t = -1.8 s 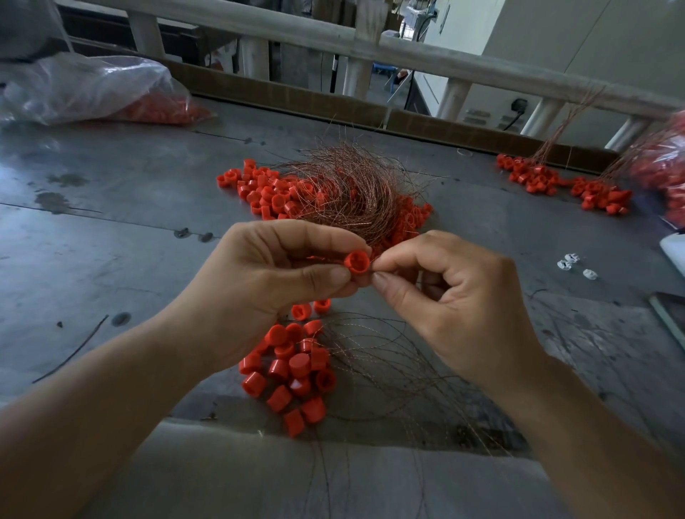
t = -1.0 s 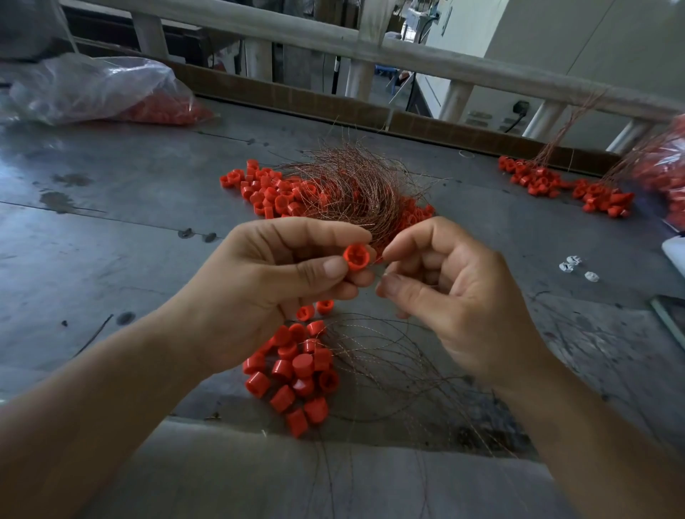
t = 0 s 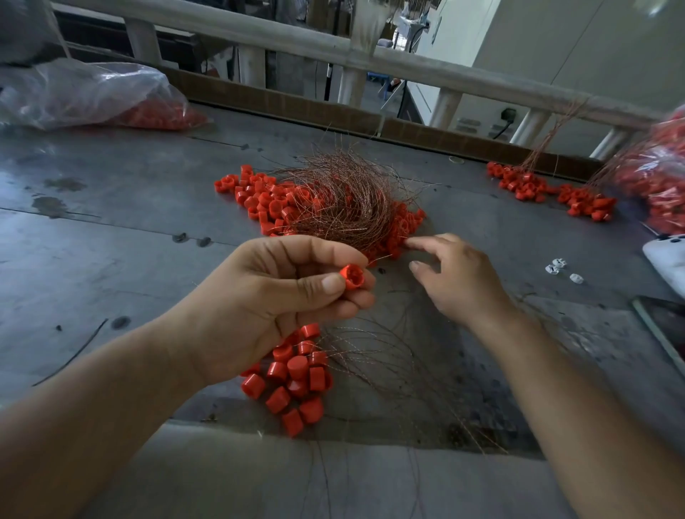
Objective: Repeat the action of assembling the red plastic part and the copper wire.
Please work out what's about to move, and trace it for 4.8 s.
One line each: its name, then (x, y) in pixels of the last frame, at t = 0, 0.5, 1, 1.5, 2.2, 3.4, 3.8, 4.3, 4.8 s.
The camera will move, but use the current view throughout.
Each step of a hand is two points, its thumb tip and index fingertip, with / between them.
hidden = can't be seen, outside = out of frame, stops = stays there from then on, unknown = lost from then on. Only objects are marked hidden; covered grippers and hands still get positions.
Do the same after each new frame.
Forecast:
red plastic cap: (352, 276) (353, 275) (351, 277) (348, 277) (345, 281) (354, 289) (365, 294) (359, 309) (333, 319)
thin copper wire: (377, 289) (378, 288) (376, 290) (373, 293) hidden hidden hidden hidden (368, 357)
small red plastic insert: hidden hidden (416, 250) (383, 262) (357, 281) (359, 287) (368, 293) (361, 308) hidden
left hand: (342, 294)/(371, 271) (340, 292)/(369, 269) (337, 293)/(368, 274) (340, 295)/(369, 275) (344, 295)/(356, 274) (350, 302)/(375, 281) (371, 293)/(374, 255) (377, 317)/(391, 235) (349, 276)/(373, 226)
right hand: (409, 258)/(404, 235) (395, 261)/(394, 259) (406, 254)/(411, 233) (389, 272)/(370, 249) (343, 295)/(343, 267) (348, 297)/(349, 261) (341, 298)/(333, 285) (343, 309)/(343, 312) (329, 335)/(336, 265)

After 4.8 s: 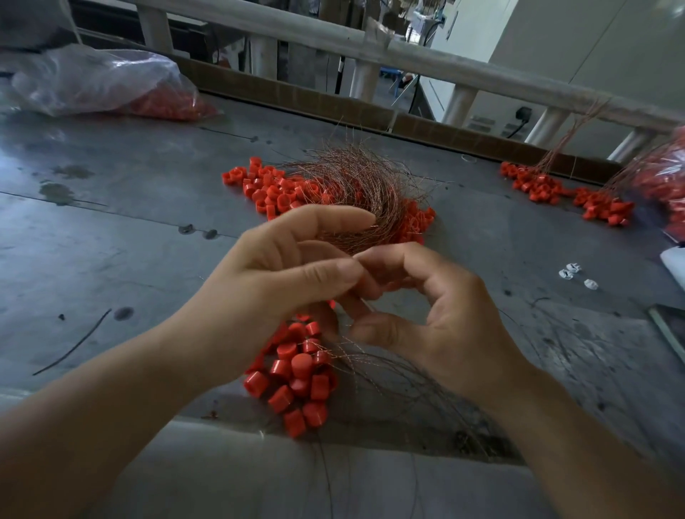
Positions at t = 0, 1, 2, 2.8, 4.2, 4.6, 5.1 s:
red plastic cap: (347, 318) (305, 335) stops
thin copper wire: (375, 361) (360, 341) (380, 364) hidden hidden hidden hidden
red plastic cap: hidden hidden hidden (351, 279) (339, 265) (342, 269) (344, 253)
thin copper wire: hidden hidden hidden hidden hidden (424, 216) (385, 256)
left hand: (358, 276)/(384, 224) (298, 276)/(274, 291) (263, 212)/(255, 197) (362, 288)/(374, 268) (341, 287)/(363, 247) (369, 301)/(368, 238) (349, 285)/(373, 249)
right hand: (335, 336)/(344, 264) (349, 329)/(360, 337) (385, 273)/(394, 288) (406, 227)/(404, 224) (535, 165)/(549, 139) (437, 216)/(441, 196) (398, 252)/(397, 226)

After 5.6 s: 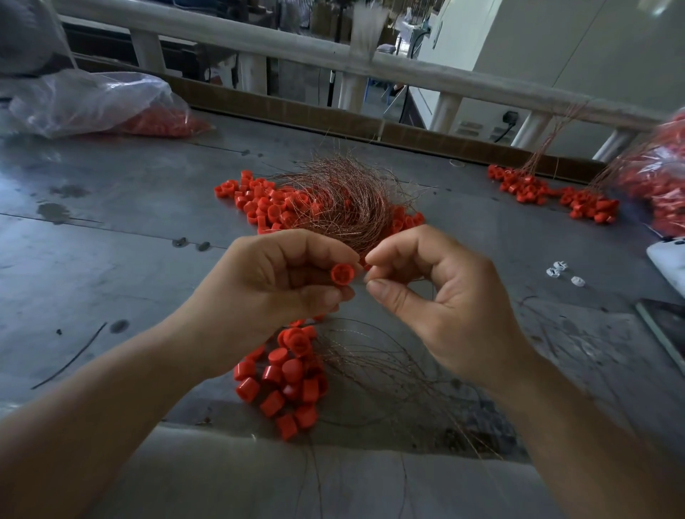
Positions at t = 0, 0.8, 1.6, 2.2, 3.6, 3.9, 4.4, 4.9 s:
red plastic cap: (342, 274) (350, 278) (355, 291) (361, 307) (349, 290) (344, 284) (342, 289) (347, 294)
thin copper wire: (364, 275) (373, 279) (425, 302) (392, 321) (375, 308) hidden hidden hidden
small red plastic insert: hidden hidden hidden hidden (383, 266) (359, 282) (352, 287) (352, 294)
left hand: (351, 305)/(367, 262) (347, 297)/(373, 255) (339, 311)/(371, 285) (362, 343)/(379, 304) (345, 308)/(371, 282) (345, 301)/(364, 287) (344, 305)/(365, 285) (348, 310)/(365, 297)
right hand: (361, 283)/(362, 263) (371, 284)/(376, 264) (435, 228)/(442, 250) (406, 258)/(397, 225) (387, 280)/(375, 247) (357, 298)/(349, 270) (346, 304)/(342, 268) (343, 305)/(343, 282)

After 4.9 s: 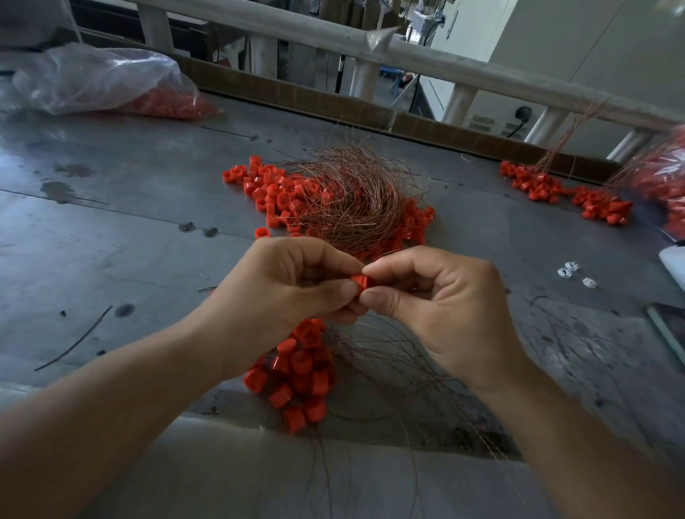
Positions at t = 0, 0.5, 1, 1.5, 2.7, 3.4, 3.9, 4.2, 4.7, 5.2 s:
red plastic cap: (359, 282) (358, 286) (374, 298) (367, 305) (322, 242) hidden hidden hidden hidden hidden
small red plastic insert: (364, 282) (363, 285) (376, 298) (369, 304) hidden hidden hidden hidden hidden hidden
red plastic cap: hidden hidden hidden hidden hidden hidden (267, 247) (258, 208) (347, 277) (354, 281)
left hand: (359, 299)/(377, 287) (354, 302)/(377, 284) (389, 305)/(386, 276) (388, 335)/(398, 235) (332, 246)/(340, 189) (258, 224)/(270, 208) (267, 244)/(273, 230) (265, 208)/(270, 202) (357, 294)/(369, 278) (354, 297)/(366, 282)
right hand: (354, 294)/(354, 270) (348, 299)/(354, 275) (346, 305)/(348, 294) (352, 315)/(348, 310) (377, 269)/(371, 259) (357, 325)/(360, 331) (378, 299)/(379, 305) (400, 260)/(410, 277) (398, 252)/(391, 201) (395, 228)/(394, 221)

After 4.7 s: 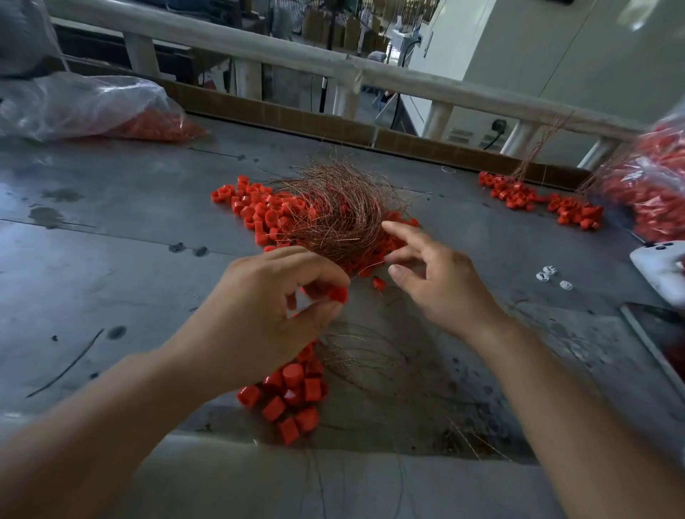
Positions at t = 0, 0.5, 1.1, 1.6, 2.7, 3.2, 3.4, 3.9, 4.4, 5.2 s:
red plastic cap: (337, 293) (344, 296) (345, 302) (349, 311) (336, 271) (345, 270) (349, 278) (352, 286) (357, 290) (362, 297)
thin copper wire: hidden hidden hidden hidden (380, 257) (364, 272) (366, 279) (366, 288) (376, 292) (379, 312)
left hand: (347, 309)/(358, 293) (344, 312)/(355, 296) (348, 321)/(360, 308) (351, 331)/(363, 318) (341, 305)/(362, 257) (341, 290)/(370, 252) (341, 296)/(370, 268) (344, 306)/(376, 270) (362, 337)/(379, 276) (359, 317)/(380, 285)
right hand: (386, 265)/(377, 217) (382, 242)/(381, 236) (390, 251)/(387, 216) (361, 278)/(352, 238) (403, 240)/(395, 235) (369, 272)/(362, 267) (363, 279)/(365, 277) (360, 288)/(360, 285) (373, 293)/(379, 285) (352, 318)/(376, 298)

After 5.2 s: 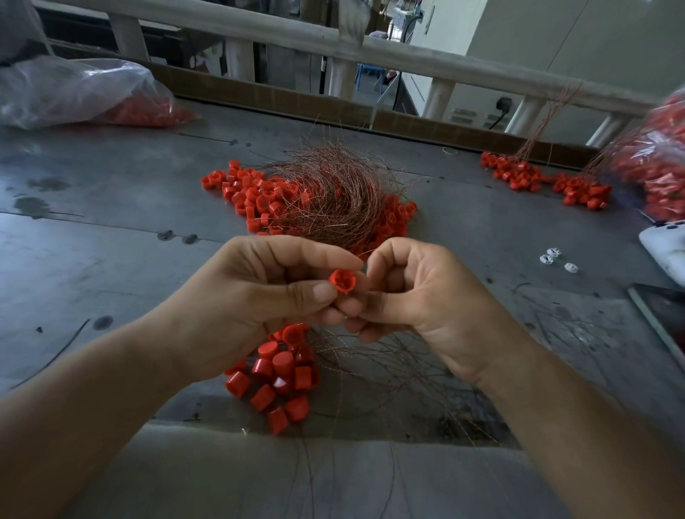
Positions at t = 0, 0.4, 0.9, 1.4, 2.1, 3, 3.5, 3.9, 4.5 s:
red plastic cap: (342, 281) (341, 278) (341, 280) (332, 277) (333, 283) (342, 299) (345, 302) (348, 308) (350, 312)
small red plastic insert: hidden (403, 250) (413, 252) (364, 263) (339, 282) (347, 299) (349, 303) (352, 309) (351, 312)
left hand: (338, 302)/(363, 268) (325, 304)/(358, 269) (334, 306)/(363, 271) (326, 298)/(349, 275) (334, 300)/(353, 272) (345, 317)/(368, 281) (342, 322)/(369, 290) (345, 328)/(372, 280) (381, 334)/(385, 238)
right hand: (338, 304)/(363, 283) (434, 238)/(425, 235) (404, 250)/(404, 239) (366, 284)/(353, 252) (333, 294)/(331, 261) (340, 309)/(344, 287) (337, 316)/(342, 291) (336, 323)/(328, 272) (335, 318)/(336, 322)

